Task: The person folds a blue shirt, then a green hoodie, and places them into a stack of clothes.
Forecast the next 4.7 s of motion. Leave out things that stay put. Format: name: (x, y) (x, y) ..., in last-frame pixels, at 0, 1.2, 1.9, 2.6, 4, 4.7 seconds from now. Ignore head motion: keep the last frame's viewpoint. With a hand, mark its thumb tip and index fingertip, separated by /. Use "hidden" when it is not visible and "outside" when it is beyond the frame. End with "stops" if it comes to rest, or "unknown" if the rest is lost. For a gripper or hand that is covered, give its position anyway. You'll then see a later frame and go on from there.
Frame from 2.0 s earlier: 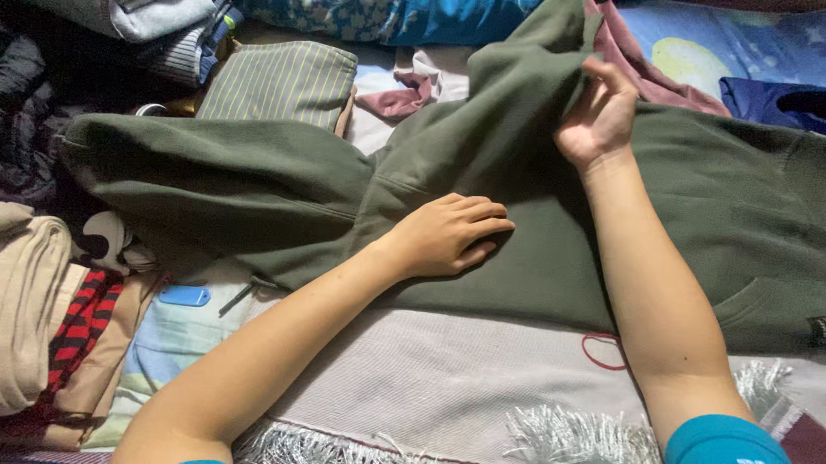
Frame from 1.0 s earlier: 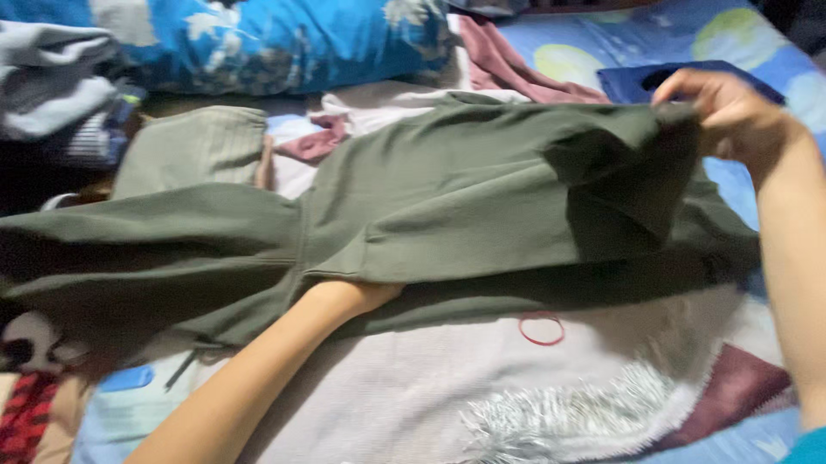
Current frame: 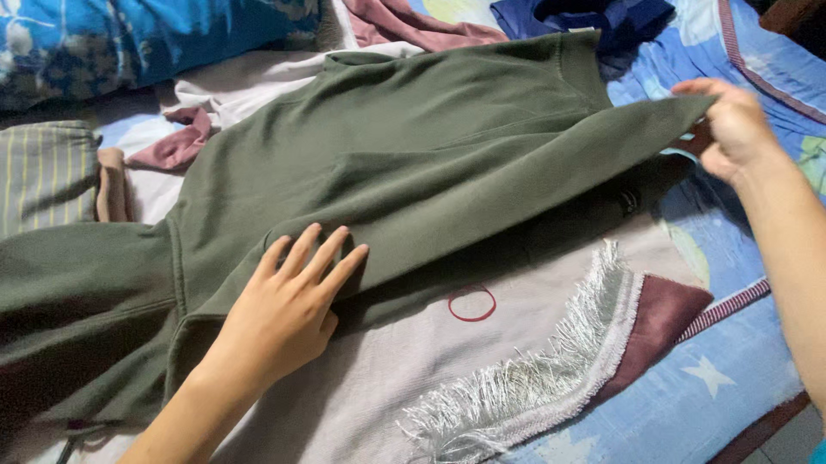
left hand: (326, 313)/(363, 244) (341, 304)/(344, 240) (324, 348)/(362, 281) (416, 270)/(402, 248) (485, 288)/(491, 232) (350, 286)/(344, 219)
right hand: (700, 89)/(680, 80) (657, 130)/(639, 104) (661, 125)/(645, 100) (580, 165)/(570, 131) (638, 118)/(644, 104) (631, 154)/(620, 116)

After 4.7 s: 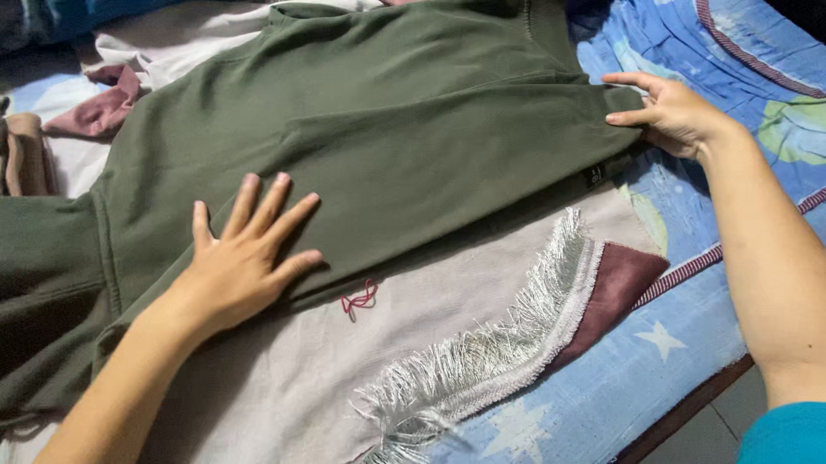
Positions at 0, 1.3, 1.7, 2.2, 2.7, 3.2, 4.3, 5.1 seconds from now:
green hoodie: (316, 168) (324, 177) (314, 177) (289, 187) (285, 189) (284, 186) (326, 199) (329, 197)
left hand: (315, 260)/(309, 191) (297, 228)/(293, 176) (287, 234)/(256, 176) (312, 248)/(310, 199) (311, 248)/(310, 201) (313, 249)/(313, 200) (265, 162)/(276, 143) (324, 194)/(321, 150)
right hand: (608, 123)/(598, 84) (518, 147)/(510, 102) (482, 174)/(471, 124) (344, 128)/(334, 87) (312, 78)/(324, 32) (293, 66)/(313, 60) (529, 54)/(522, 54) (492, 57)/(510, 88)

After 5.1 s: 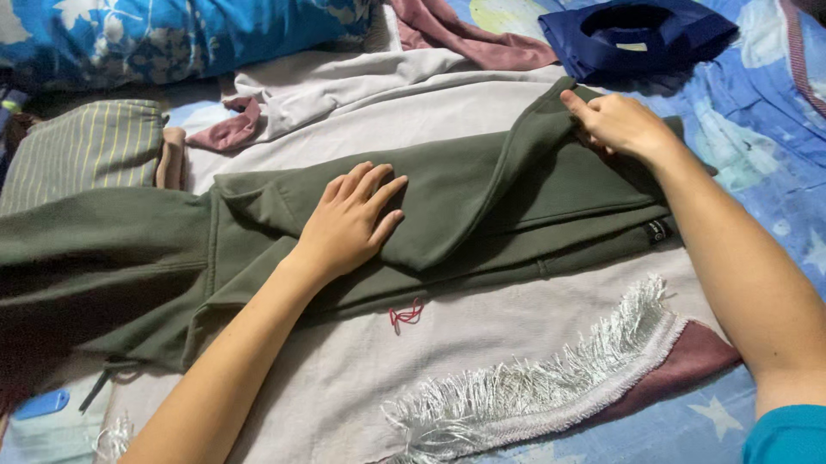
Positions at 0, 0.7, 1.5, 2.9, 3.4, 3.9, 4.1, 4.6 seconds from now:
green hoodie: (400, 219) (392, 234) (379, 243) (348, 257) (346, 258) (368, 252) (374, 240) (375, 238)
left hand: (399, 215)/(402, 176) (349, 168)/(360, 161) (256, 339)/(274, 324) (256, 363)/(270, 325) (279, 423)/(318, 364) (396, 228)/(396, 199) (397, 234)/(392, 186) (416, 284)/(427, 236)
right hand: (570, 103)/(586, 133) (460, 218)/(453, 216) (490, 178)/(485, 141) (425, 342)/(403, 345) (437, 365)/(442, 364) (478, 378)/(456, 380) (471, 227)/(455, 218) (575, 176)/(565, 137)

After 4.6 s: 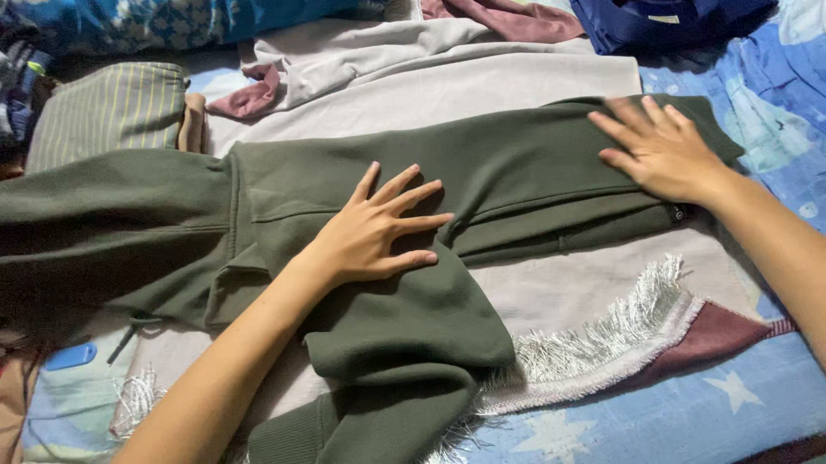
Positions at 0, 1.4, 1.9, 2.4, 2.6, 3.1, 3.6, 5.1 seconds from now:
green hoodie: (394, 213) (398, 204) (380, 201) (378, 215) (379, 216) (378, 211) (370, 209) (357, 224)
left hand: (434, 259)/(448, 211) (456, 233)/(457, 237) (343, 175)/(321, 133) (343, 180)/(320, 139) (347, 181)/(339, 138) (342, 187)/(360, 154) (339, 179)/(343, 158) (419, 228)/(399, 191)
right hand: (604, 157)/(595, 116) (691, 125)/(717, 114) (573, 154)/(571, 112) (486, 355)/(444, 301) (454, 283)/(434, 258) (469, 123)/(485, 102) (410, 245)/(391, 212) (472, 211)/(440, 167)

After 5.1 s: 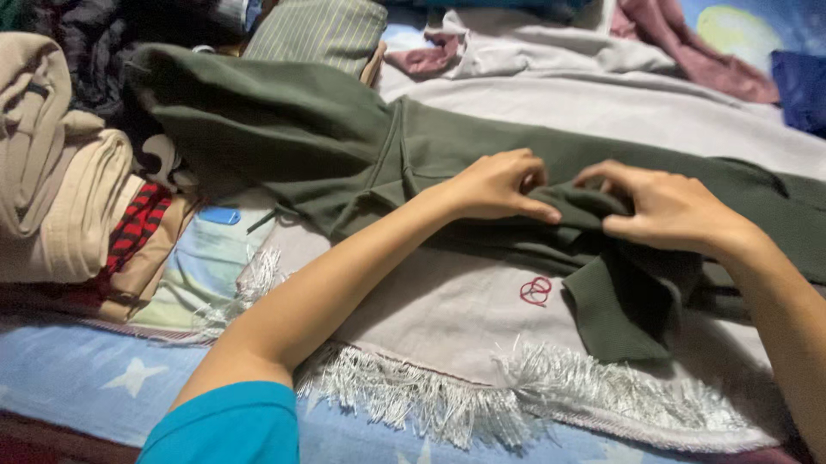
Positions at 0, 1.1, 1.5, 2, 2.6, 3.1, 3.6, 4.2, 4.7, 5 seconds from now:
green hoodie: (490, 200) (532, 198) (510, 192) (515, 194) (515, 196) (525, 194) (530, 194) (530, 192) (499, 190) (503, 190)
left hand: (555, 220)/(541, 183) (558, 176)/(541, 178) (493, 171)/(494, 141) (539, 152)/(509, 148) (638, 239)/(608, 228) (572, 237)/(589, 213) (634, 233)/(633, 209) (531, 142)/(511, 119) (468, 113)/(441, 124) (467, 94)/(440, 106)
right hand: (609, 224)/(588, 175) (808, 224)/(800, 202) (813, 223)/(804, 217) outside outside (821, 177)/(825, 174) outside (825, 171)/outside (615, 157)/(628, 155) (679, 167)/(713, 180)

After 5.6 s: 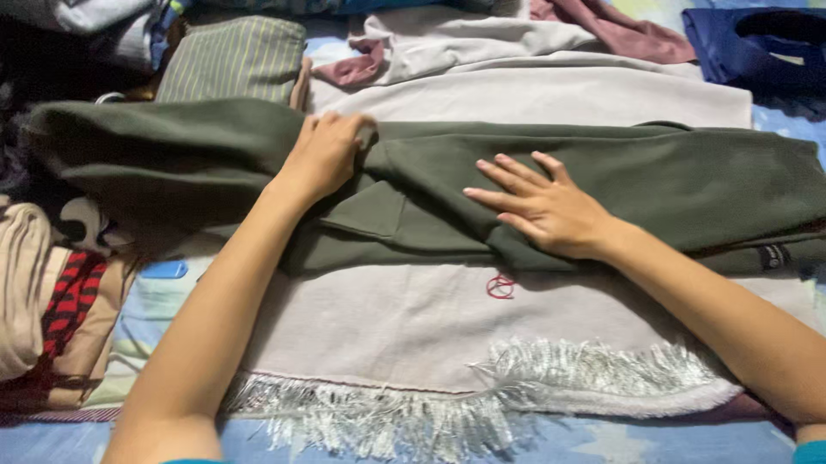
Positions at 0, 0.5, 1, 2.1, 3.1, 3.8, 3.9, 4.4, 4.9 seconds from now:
green hoodie: (471, 196) (454, 197) (444, 199) (472, 202) (540, 191) (563, 199) (565, 200) (575, 194) (563, 197)
left hand: (358, 146)/(370, 130) (197, 78)/(163, 68) (92, 137)/(86, 125) (415, 148)/(400, 72) (394, 163)/(403, 114) (410, 180)/(417, 143) (415, 182)/(426, 157) (425, 193)/(433, 166) (377, 127)/(384, 105)
right hand: (505, 215)/(480, 187) (387, 206)/(373, 159) (366, 196)/(357, 153) (441, 67)/(407, 64) (625, 1)/(616, 10) (629, 98)/(639, 105) (600, 129)/(616, 130) (638, 135)/(635, 129) (630, 156)/(635, 152)

